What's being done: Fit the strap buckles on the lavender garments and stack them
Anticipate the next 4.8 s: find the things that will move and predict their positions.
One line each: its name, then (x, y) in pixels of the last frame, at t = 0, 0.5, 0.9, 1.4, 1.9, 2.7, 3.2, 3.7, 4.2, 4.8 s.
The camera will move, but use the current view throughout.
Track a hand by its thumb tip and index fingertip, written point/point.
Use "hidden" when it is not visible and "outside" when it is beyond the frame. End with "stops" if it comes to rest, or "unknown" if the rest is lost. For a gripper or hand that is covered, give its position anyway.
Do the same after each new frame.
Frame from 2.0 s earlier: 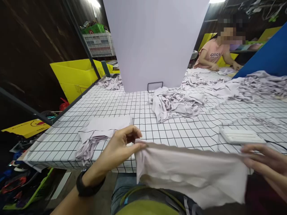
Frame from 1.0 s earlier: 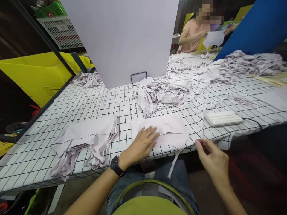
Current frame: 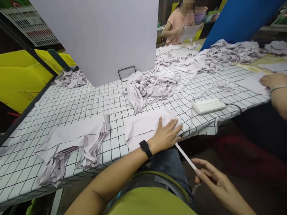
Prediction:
lavender garment with straps: (149, 128) (149, 129) (148, 129) (150, 129) (150, 127) (149, 125) (148, 125) (148, 125) (147, 125) (154, 125)
small orange-handled tool: hidden (228, 212) (207, 184) (192, 176) (185, 162) (186, 148) (175, 136) (175, 134) (174, 135) hidden
left hand: (181, 137)/(182, 126) (181, 137)/(181, 125) (175, 139)/(184, 139) (193, 155)/(191, 158) (183, 147)/(183, 151) (165, 124)/(166, 126) (167, 124)/(167, 128) (168, 124)/(165, 129) (168, 126)/(165, 131) (148, 128)/(152, 126)
right hand: (194, 169)/(188, 164) (229, 197)/(216, 193) (209, 177)/(200, 172) (186, 161)/(187, 173) (180, 149)/(178, 151) (178, 131)/(179, 135) (169, 121)/(171, 126) (169, 121)/(172, 126) (166, 123)/(171, 129) (168, 147)/(168, 151)

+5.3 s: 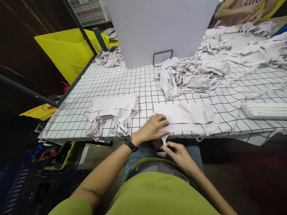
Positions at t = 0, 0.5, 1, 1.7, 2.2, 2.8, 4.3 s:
lavender garment with straps: (185, 119) (183, 119) (185, 120) (184, 119) (184, 118) (184, 116) (186, 113)
small orange-handled tool: hidden hidden hidden hidden hidden (193, 167) (185, 126)
left hand: (170, 134)/(170, 126) (170, 135)/(171, 124) (170, 135)/(171, 123) (170, 135)/(171, 123) (169, 134)/(171, 124) (181, 146)/(179, 150) (178, 121)/(177, 124)
right hand: (162, 146)/(163, 152) (202, 191)/(203, 201) (220, 193)/(212, 195) (238, 198)/(231, 204) (216, 157)/(206, 156) (183, 148)/(179, 154) (184, 114)/(182, 123)

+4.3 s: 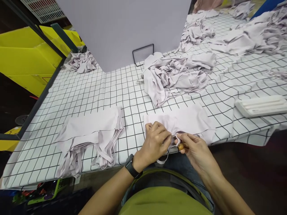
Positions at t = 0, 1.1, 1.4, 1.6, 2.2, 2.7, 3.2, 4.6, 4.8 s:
lavender garment with straps: (179, 125) (177, 129) (179, 128) (180, 127) (190, 128) (168, 85) outside (86, 129) (86, 129)
lavender garment with straps: hidden hidden hidden hidden hidden hidden hidden (150, 86) (165, 119)
left hand: (171, 135)/(171, 138) (146, 123)/(147, 118) (142, 120)/(143, 119) (143, 118)/(145, 117) (133, 115)/(133, 111) (73, 73)/(78, 72) outside (139, 109)/(144, 106) (155, 103)/(161, 93)
right hand: (177, 133)/(176, 139) (199, 108)/(205, 112) (201, 103)/(204, 106) (202, 105)/(206, 102) (236, 106)/(241, 96) unknown

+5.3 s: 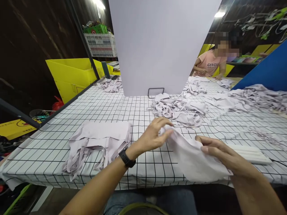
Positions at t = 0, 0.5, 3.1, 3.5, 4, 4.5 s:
lavender garment with straps: (195, 158) (245, 183) (198, 208) (165, 146) (162, 145) (162, 145)
left hand: (175, 134)/(176, 133) (246, 180)/(223, 168) (148, 160)/(154, 163) (137, 133)/(143, 131) (187, 162)/(190, 157) (198, 178)/(192, 158)
right hand: (196, 145)/(195, 148) (256, 146)/(254, 151) unknown

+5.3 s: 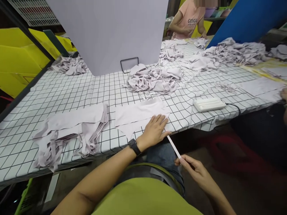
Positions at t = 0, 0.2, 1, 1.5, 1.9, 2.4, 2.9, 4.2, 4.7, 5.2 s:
lavender garment with straps: (141, 118) (140, 117) (141, 117) (141, 115) stops
small orange-handled tool: hidden hidden hidden hidden hidden hidden (170, 145) (162, 121) (161, 120) hidden
left hand: (171, 132)/(168, 120) (171, 132)/(168, 120) (175, 137)/(177, 139) (164, 138)/(164, 140) (164, 135)/(164, 137) (161, 133)/(163, 136) (161, 131)/(161, 134) (154, 114)/(154, 118) (155, 115)/(154, 120) (151, 117)/(152, 119)
right hand: (178, 158)/(175, 164) (189, 169)/(182, 167) (175, 142)/(172, 147) (165, 139)/(165, 148) (164, 137)/(165, 147) (163, 135)/(164, 145) (161, 133)/(162, 140) (158, 112)/(160, 119) (155, 110)/(159, 117) (155, 115)/(160, 123)

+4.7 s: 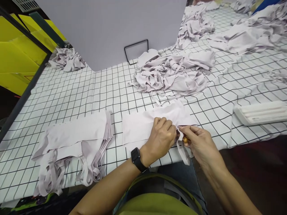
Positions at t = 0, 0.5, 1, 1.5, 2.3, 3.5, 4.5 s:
lavender garment with straps: (155, 124) (156, 126) (156, 133) (156, 140) (153, 150) (157, 130) (156, 130)
small orange-handled tool: (185, 140) hidden hidden hidden outside (153, 151) (152, 147)
left hand: (175, 129)/(172, 134) (169, 131)/(170, 133) (142, 157)/(143, 151) (145, 157)/(143, 152) (163, 208)/(165, 209) (146, 135)/(148, 136) (146, 136)/(146, 140)
right hand: (177, 125)/(181, 134) (176, 133)/(182, 142) (144, 172)/(147, 173) outside (174, 214)/(164, 188) (146, 141)/(151, 146) (144, 137)/(150, 139)

